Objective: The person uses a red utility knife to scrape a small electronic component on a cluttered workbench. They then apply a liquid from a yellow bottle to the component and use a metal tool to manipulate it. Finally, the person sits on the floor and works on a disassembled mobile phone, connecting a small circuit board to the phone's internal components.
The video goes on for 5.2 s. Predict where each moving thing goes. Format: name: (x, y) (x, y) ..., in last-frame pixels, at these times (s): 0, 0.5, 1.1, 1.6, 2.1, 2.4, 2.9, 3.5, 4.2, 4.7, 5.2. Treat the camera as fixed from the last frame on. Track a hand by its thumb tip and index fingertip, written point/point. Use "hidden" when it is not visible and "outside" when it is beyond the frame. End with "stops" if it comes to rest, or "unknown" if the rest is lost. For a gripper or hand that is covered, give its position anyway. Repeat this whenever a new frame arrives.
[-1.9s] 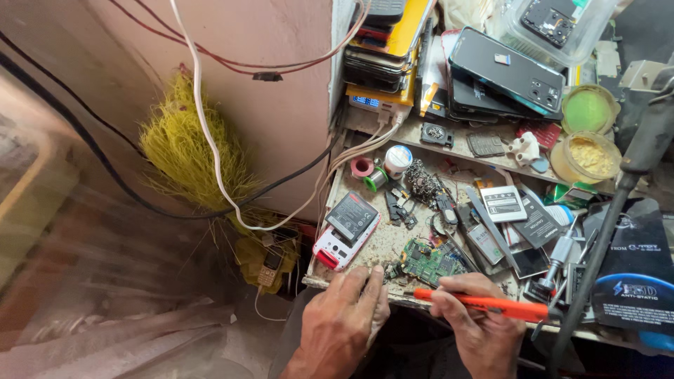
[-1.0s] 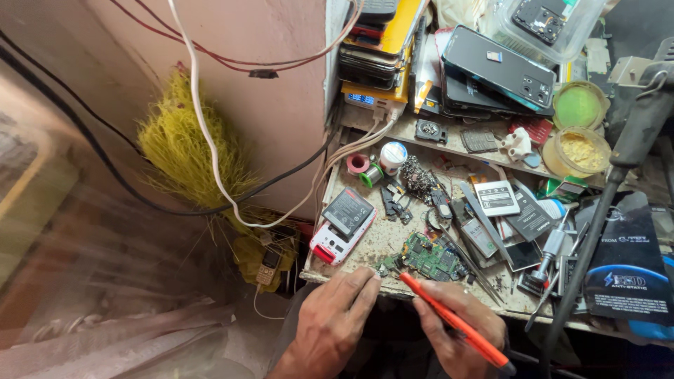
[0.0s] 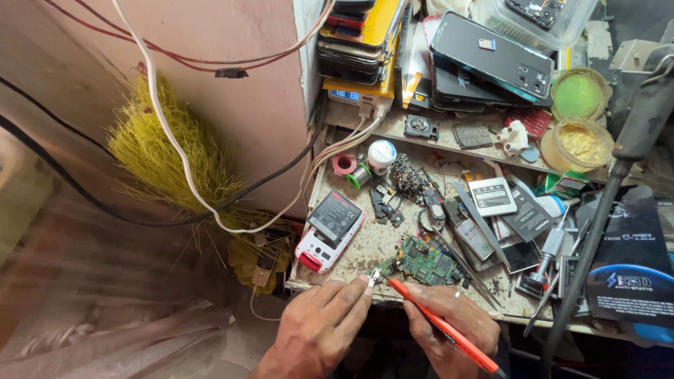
red utility knife: (442, 326) (440, 333) (444, 331) (444, 335) (408, 300) (392, 296) (407, 281) (402, 288) (402, 282) (395, 295) (380, 270)
left hand: (355, 319)/(366, 288) (355, 320)/(367, 290) (358, 318)/(366, 292) (355, 320)/(366, 290) (354, 317)/(364, 294) (351, 318)/(358, 302) (349, 318)/(362, 293) (352, 316)/(361, 297) (350, 314)/(359, 293) (353, 311)/(352, 304) (352, 305)/(357, 294)
right hand: (406, 299)/(414, 287) (400, 311)/(403, 299) (408, 300)/(414, 290) (407, 311)/(410, 299) (412, 308)/(405, 287) (397, 298)/(399, 287) (399, 284)/(400, 271) (397, 297)/(401, 280) (404, 288)/(401, 275) (398, 304)/(397, 284) (388, 274)/(386, 257)

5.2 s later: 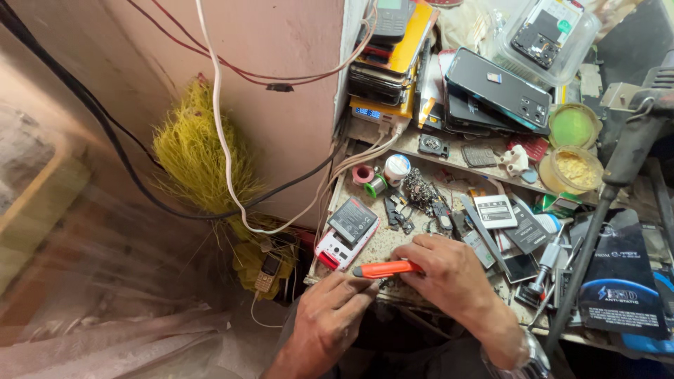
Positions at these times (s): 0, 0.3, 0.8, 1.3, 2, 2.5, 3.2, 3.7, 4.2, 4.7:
red utility knife: (392, 268) (420, 250) (465, 264) (485, 308) (446, 323) (442, 326) (429, 332) (428, 328) stops
left hand: (367, 298)/(373, 287) (361, 300)/(371, 282) (363, 302)/(376, 279) (367, 294)/(376, 279) (360, 313)/(374, 284) stops
right hand: (399, 273)/(398, 256) (421, 257)/(422, 241) (440, 260)/(440, 257) (452, 291)/(434, 284) (425, 307)/(426, 292) (419, 307)/(423, 295) (409, 318)/(410, 306) (410, 316)/(410, 302) (411, 318)/(410, 302) (415, 319)/(412, 301)

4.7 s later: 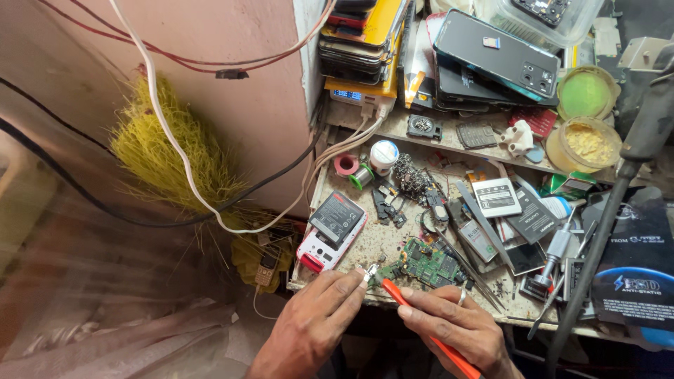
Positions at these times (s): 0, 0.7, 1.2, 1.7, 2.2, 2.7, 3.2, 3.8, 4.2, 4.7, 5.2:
left hand: (349, 317)/(360, 286) (344, 309)/(355, 283) stops

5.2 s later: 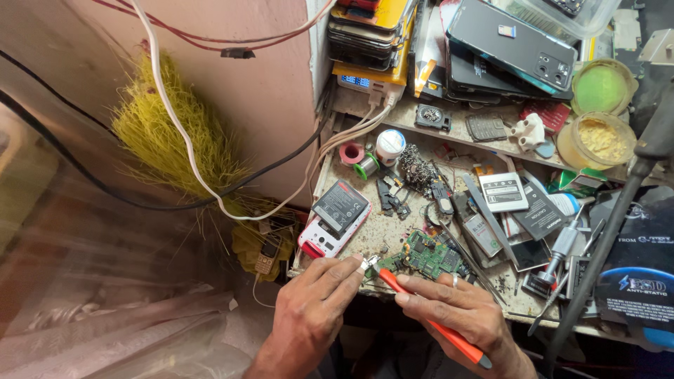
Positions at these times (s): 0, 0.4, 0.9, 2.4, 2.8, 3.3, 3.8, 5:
red utility knife: (433, 317) (437, 319) (435, 319) (432, 321) (431, 322) (451, 320) (460, 300) (431, 310)
small electronic component: (369, 262) (370, 262) (369, 262) (369, 262) (369, 263) (370, 265) (370, 259) (369, 248)
left hand: (341, 299)/(358, 270) (342, 300)/(359, 269) (342, 298)/(359, 269) (341, 301)/(358, 270) (340, 302)/(359, 272) (343, 301)/(360, 274) (363, 262)/(372, 240) (345, 282)/(361, 255)
right hand: (413, 312)/(402, 294) (414, 313)/(408, 296) (413, 314)/(407, 298) (411, 317)/(401, 302) (409, 318)/(400, 299) (422, 312)/(420, 292) (437, 296)/(433, 274) (416, 312)/(402, 292)

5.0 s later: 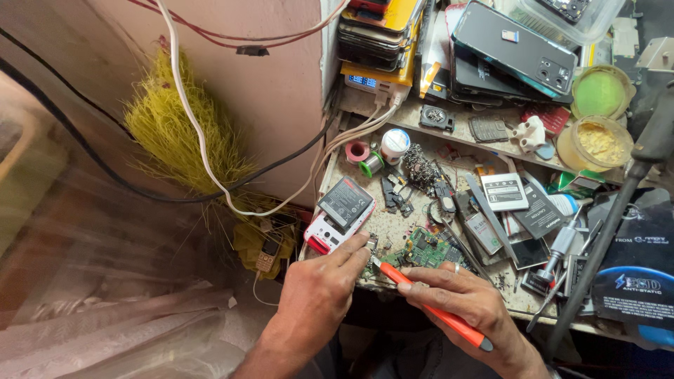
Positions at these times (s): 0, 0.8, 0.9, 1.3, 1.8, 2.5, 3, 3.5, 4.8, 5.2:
red utility knife: (432, 304) (430, 305) (431, 307) (431, 306) (481, 267) (457, 247) stops
small electronic component: (372, 244) (371, 245) (371, 245) (369, 247) (375, 250) hidden hidden (381, 285) (381, 265) (379, 265)
left hand: (347, 277)/(365, 250) (346, 277)/(364, 251) (346, 277)/(363, 251) (346, 276)/(363, 252) (349, 272)/(372, 246) (356, 247)/(372, 224) (369, 283)/(370, 270) (384, 294)/(392, 277) (384, 280)/(395, 254) (380, 279)/(393, 254)
right hand: (416, 307)/(404, 287) (415, 308)/(401, 288) (418, 309)/(402, 292) (416, 309)/(402, 291) (467, 252)/(473, 254) unknown

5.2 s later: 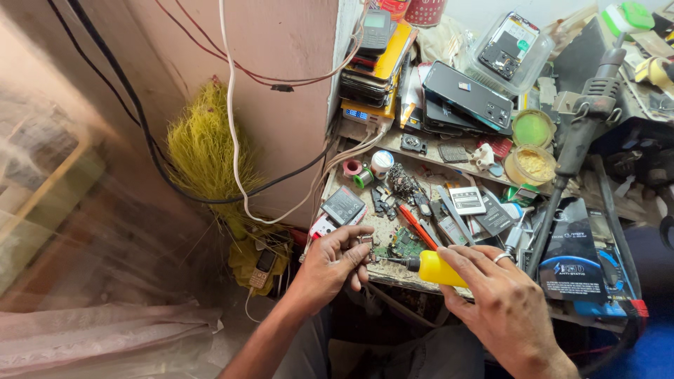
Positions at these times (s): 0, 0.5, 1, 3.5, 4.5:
right hand: (446, 286)/(444, 246) (449, 287)/(442, 243) (452, 286)/(442, 239) outside (469, 190)/(481, 189)

